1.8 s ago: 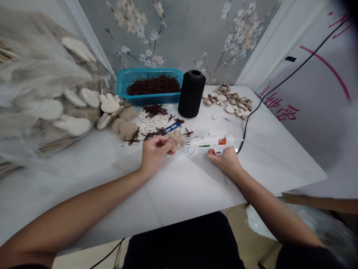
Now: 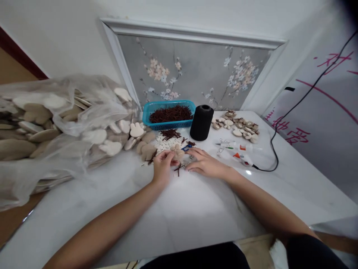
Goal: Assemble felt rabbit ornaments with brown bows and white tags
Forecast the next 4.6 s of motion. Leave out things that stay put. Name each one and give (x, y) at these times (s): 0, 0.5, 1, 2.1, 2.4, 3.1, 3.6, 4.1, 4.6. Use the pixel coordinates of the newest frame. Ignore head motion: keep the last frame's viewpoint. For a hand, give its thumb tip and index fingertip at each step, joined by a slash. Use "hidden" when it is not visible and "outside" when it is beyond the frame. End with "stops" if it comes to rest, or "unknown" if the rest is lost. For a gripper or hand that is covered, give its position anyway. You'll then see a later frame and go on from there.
tan felt rabbit: (178, 155) (182, 155) (187, 158) (189, 158) (188, 159) (182, 178) (181, 179) (184, 180) (185, 180)
small white tag: hidden hidden (191, 162) (191, 163) (190, 162) (182, 182) (181, 183) (183, 183) (186, 183)
brown bow: hidden hidden hidden (198, 151) (201, 153) (202, 171) (202, 171) (199, 168) (190, 176)
left hand: (175, 152)/(174, 155) (181, 153)/(179, 156) (185, 158)/(184, 161) (187, 158)/(185, 161) (186, 157)/(185, 160) (185, 175)/(183, 177) (184, 177)/(183, 178) (185, 178)/(184, 178) (188, 177)/(186, 180)
right hand: (191, 169)/(187, 169) (201, 154)/(199, 156) (195, 160)/(193, 161) (194, 156)/(198, 149) (201, 154)/(203, 153) (206, 167)/(202, 169) (205, 168)/(204, 170) (202, 166)/(201, 170) (193, 175)/(192, 177)

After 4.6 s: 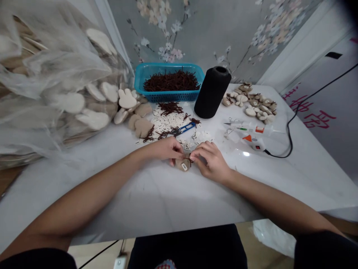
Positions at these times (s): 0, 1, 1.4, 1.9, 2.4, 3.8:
tan felt rabbit: (183, 162) (183, 163) (184, 162) (192, 164) (194, 164) (191, 167)
blue thread snips: (185, 128) (185, 128) (185, 128) (185, 128) (188, 122) (195, 170)
left hand: (186, 159)/(185, 162) (186, 159)/(185, 162) (188, 157)/(187, 161) (191, 175)/(187, 171) (192, 167)/(196, 162) (189, 168)/(188, 173)
right hand: (193, 157)/(192, 159) (191, 158)/(190, 160) (200, 148)/(199, 151) (196, 130)/(191, 127) (188, 123)/(187, 122) (201, 173)/(196, 169)

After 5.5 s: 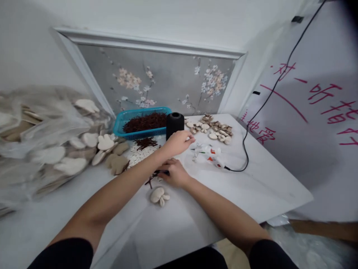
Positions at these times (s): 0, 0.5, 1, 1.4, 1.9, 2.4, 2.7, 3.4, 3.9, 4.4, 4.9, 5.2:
tan felt rabbit: (159, 196) (159, 196) (159, 196) (161, 194) (155, 194) (155, 192) (157, 193) (167, 168) hidden hidden hidden hidden
small white tag: hidden hidden hidden hidden (155, 198) (156, 197) (156, 197) (167, 173) hidden hidden hidden hidden
brown bow: hidden hidden hidden (162, 197) (151, 188) (152, 186) (152, 187) (164, 167) hidden hidden hidden hidden
tan felt rabbit: (118, 164) (118, 164) (118, 164) (118, 164) (118, 164) (118, 164) (118, 164) (118, 164) (118, 170) (131, 220) (147, 228) (152, 212)
left hand: (194, 141)/(193, 143) (207, 138)/(204, 136) (179, 185)/(177, 181) (155, 199)/(160, 194) (150, 189)/(153, 191) (155, 194)/(152, 190) (149, 193)/(152, 192) (126, 175)/(126, 177) (124, 172)/(121, 165) (137, 209)/(149, 195) (152, 219)/(155, 202) (154, 222)/(151, 212)
right hand: (159, 175)/(155, 170) (161, 172)/(158, 168) (162, 174)/(159, 169) (162, 179)/(157, 175) (152, 188)/(154, 192) (152, 188)/(156, 193) (152, 188)/(156, 191) (170, 159)/(167, 158) (187, 138)/(190, 124) (151, 210)/(150, 182) (156, 207)/(154, 196) (151, 234)/(152, 206)

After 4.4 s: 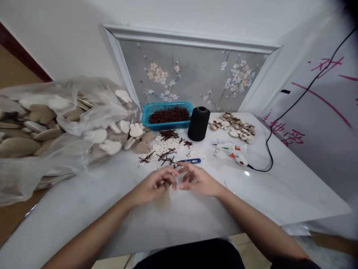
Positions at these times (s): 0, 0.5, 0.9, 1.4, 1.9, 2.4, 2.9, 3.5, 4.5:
tan felt rabbit: (163, 194) (174, 204) (179, 192) (182, 187) (177, 187) (175, 187) (175, 187) (174, 187) (174, 184)
left hand: (167, 186)/(178, 176) (178, 197)/(180, 184) (180, 200)/(177, 191) (178, 192)/(183, 193) (176, 206)/(181, 191) (169, 207)/(175, 190) (166, 202)/(169, 188) (165, 184)/(167, 174) (184, 122)/(185, 125)
right hand: (179, 189)/(176, 166) (181, 188)/(178, 178) (179, 209)/(178, 187) (178, 196)/(183, 186) (178, 195)/(181, 193) (179, 195)/(182, 193) (178, 195)/(178, 189) (180, 190)/(179, 191) (183, 185)/(181, 185)

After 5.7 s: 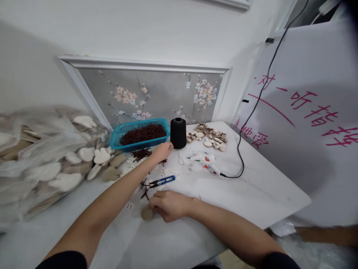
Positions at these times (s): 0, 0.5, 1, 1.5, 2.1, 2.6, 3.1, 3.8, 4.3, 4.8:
tan felt rabbit: (148, 213) (156, 207) (139, 242) (152, 236) (144, 245) (151, 231) (153, 243) (158, 238) (168, 211) (158, 237)
thin black thread: (180, 158) hidden hidden hidden (160, 203) (163, 202) (165, 204) (167, 202) (171, 193) (170, 197)
left hand: (174, 148)/(172, 150) (132, 244)/(139, 244) outside/(144, 258) (131, 246)/(148, 234) (155, 220)/(155, 228) (145, 247)/(154, 248) (163, 225)/(163, 236) (154, 225)/(161, 228) (163, 232)/(166, 238) (169, 215)/(167, 225)
right hand: (158, 212)/(155, 211) (166, 209)/(167, 212) (151, 246)/(151, 258) (158, 241)/(157, 250) (156, 249)/(156, 252) (159, 238)/(162, 243) (164, 245)/(167, 251) (168, 237)/(170, 243) (175, 216)/(177, 220) (169, 239)/(173, 242)

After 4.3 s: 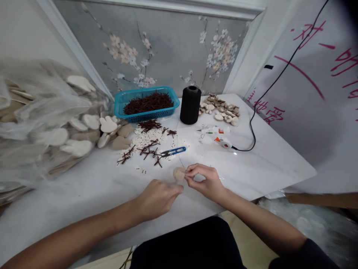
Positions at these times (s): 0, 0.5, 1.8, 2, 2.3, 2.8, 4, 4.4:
tan felt rabbit: (180, 175) (173, 195) (177, 193) (179, 194) (181, 192) (180, 192) (179, 189) (169, 182)
left hand: (174, 192)/(177, 196) (180, 179)/(177, 186) (180, 183)/(184, 182) (182, 188)/(180, 186) (182, 186)/(176, 188) (180, 184)/(172, 188) (178, 176)/(172, 180) (176, 164)/(165, 171)
right hand: (187, 179)/(189, 182) (184, 197)/(187, 199) (185, 197)/(182, 200) (188, 195)/(185, 198) (187, 190)/(185, 193) (182, 187)/(182, 190) (191, 187)/(177, 187) (178, 185)/(173, 183)

